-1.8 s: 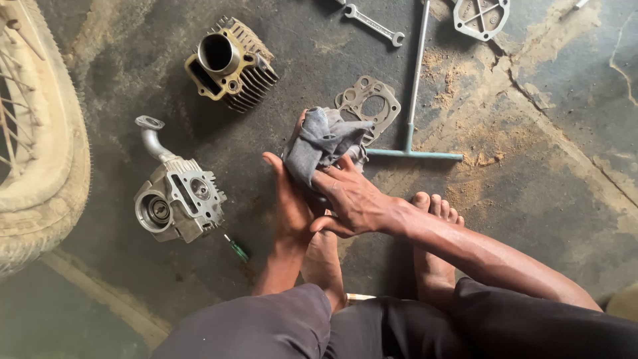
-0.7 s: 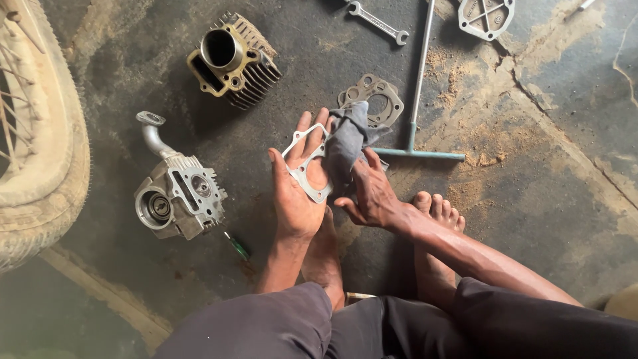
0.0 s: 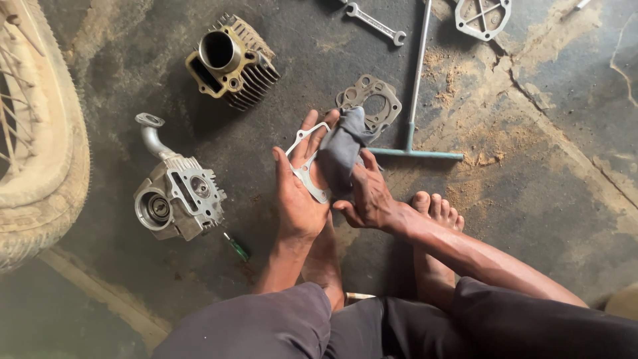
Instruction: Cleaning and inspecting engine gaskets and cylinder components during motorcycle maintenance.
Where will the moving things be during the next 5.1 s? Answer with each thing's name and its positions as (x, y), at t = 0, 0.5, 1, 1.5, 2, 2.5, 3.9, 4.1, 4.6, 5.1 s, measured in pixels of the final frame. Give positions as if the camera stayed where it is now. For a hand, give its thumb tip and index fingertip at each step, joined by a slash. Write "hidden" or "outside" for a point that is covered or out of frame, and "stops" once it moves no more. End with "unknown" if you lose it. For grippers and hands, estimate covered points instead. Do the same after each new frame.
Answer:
gray cloth rag: (344, 148) (338, 168) (357, 162) (362, 130) (347, 128) (341, 136) (342, 154) (341, 155) (354, 139) (351, 121)
left hand: (268, 147)/(316, 111) (273, 146)/(323, 111) (265, 143)/(314, 111) (276, 146)/(326, 112) (284, 147)/(335, 129) (287, 146)/(332, 140) (272, 138)/(328, 111) (272, 138)/(328, 113) (280, 148)/(323, 109) (281, 154)/(322, 107)
right hand: (335, 207)/(346, 163) (334, 242)/(323, 198) (356, 214)/(352, 184) (351, 185)/(362, 139) (339, 199)/(344, 142) (333, 215)/(334, 154) (333, 248)/(319, 189) (334, 247)/(324, 193) (343, 209)/(349, 152) (343, 190)/(355, 134)

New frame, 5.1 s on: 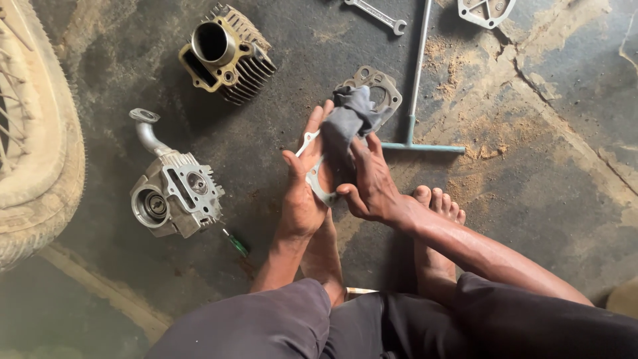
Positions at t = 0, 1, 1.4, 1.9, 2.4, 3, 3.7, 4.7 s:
gray cloth rag: (349, 120) (333, 151) (343, 151) (360, 168) (359, 181) (362, 206) stops
shiny silver metal gasket: (316, 170) (298, 148) (295, 162) (300, 153) (297, 151) (176, 201) (174, 216) (133, 260)
left hand: (275, 153)/(319, 105) (253, 141)/(321, 107) (241, 141)/(302, 109) (235, 140)/(282, 109) (257, 134)/(275, 122) (145, 207)/(132, 195) (159, 234)/(148, 228) (297, 299)/(293, 290)
right hand: (339, 190)/(352, 132) (324, 244)/(318, 183) (341, 228)/(330, 183) (366, 234)/(361, 204) (393, 184)/(399, 161) (400, 192)/(407, 170) (400, 188)/(405, 169) (449, 230)/(453, 206)

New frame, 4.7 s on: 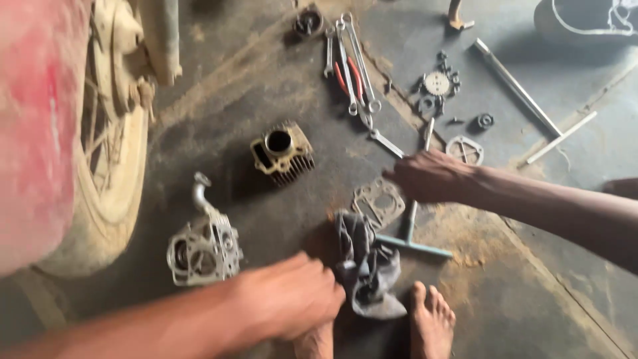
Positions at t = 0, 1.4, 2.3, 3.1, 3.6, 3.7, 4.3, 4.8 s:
gray cloth rag: (367, 267) (353, 247) (350, 220) (342, 214) (332, 202) (337, 198) (338, 188) (357, 203)
dull gray-brown gasket: (380, 202) (380, 212) (375, 226) (394, 234) (381, 224) (381, 224) (379, 226) (387, 224)
left hand: (316, 311)/(313, 304) (340, 224)/(335, 219) (347, 187)/(357, 189) (314, 226)/(333, 220) (332, 206)/(351, 188) (339, 206)/(355, 191) (325, 190)/(336, 182) (357, 210)/(367, 199)
right hand: (421, 304)/(423, 282) (391, 202)/(388, 200) (371, 215)/(359, 205) (392, 215)/(384, 203) (389, 189)/(379, 164) (388, 189)/(382, 175) (380, 189)/(384, 184) (385, 186)/(377, 179)

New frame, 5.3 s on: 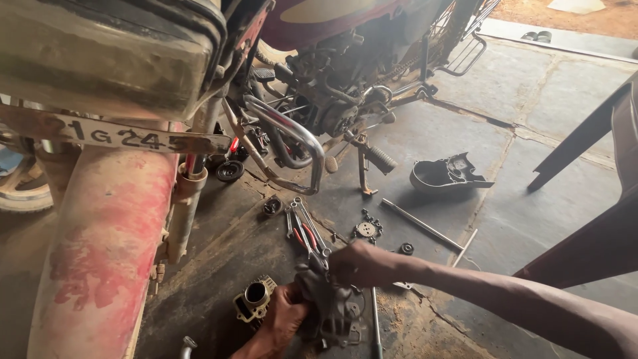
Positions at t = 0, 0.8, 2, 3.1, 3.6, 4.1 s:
gray cloth rag: (324, 299) (320, 298) (314, 291) (305, 293) (309, 292) (312, 290)
dull gray-brown gasket: (344, 301) (340, 291) (343, 295) (336, 294) (341, 263) (344, 281)
left hand: (316, 304)/(322, 298) (314, 306)/(318, 288) (315, 295)/(320, 282) (305, 290)/(310, 282) (309, 294)/(308, 279) (302, 280)/(302, 265)
right hand: (335, 277)/(332, 278) (323, 254)/(324, 255) (327, 273)/(333, 285) (321, 261)/(330, 274) (331, 235)/(336, 251) (322, 253)/(336, 265)

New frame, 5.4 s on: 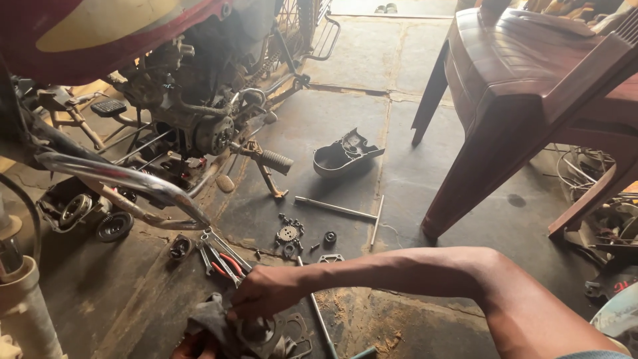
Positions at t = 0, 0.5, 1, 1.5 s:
dull gray-brown gasket: (255, 327) (254, 311) (261, 334) (263, 305)
right hand: (236, 315)/(252, 316) (234, 290)/(252, 300) (236, 322)/(255, 327) (241, 285)/(258, 297)

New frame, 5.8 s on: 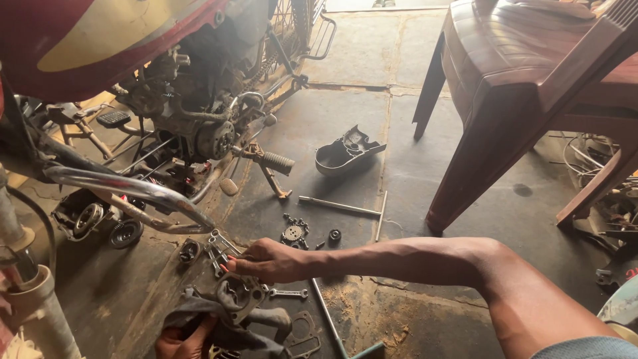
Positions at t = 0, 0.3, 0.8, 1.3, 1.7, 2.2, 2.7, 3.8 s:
gray cloth rag: (219, 321) (211, 323) (207, 303) (219, 303) (197, 300) (224, 310) (240, 299) (222, 310)
dull gray-brown gasket: (242, 294) (245, 304) (231, 263) (226, 259) (239, 260) (238, 259) (242, 260) (234, 264)
left hand: (211, 317)/(203, 305) (201, 309)/(192, 299) (199, 297)/(191, 291) (217, 289)/(206, 284) (205, 293)/(197, 287) (225, 300)/(218, 291) (240, 300)/(237, 290) (209, 284)/(222, 286)
right hand: (233, 264)/(253, 284) (242, 279)/(255, 296) (230, 276)/(222, 267) (231, 269)/(224, 267) (247, 267)/(241, 265) (242, 261)/(236, 261) (243, 261)/(234, 257) (233, 243)/(236, 249)

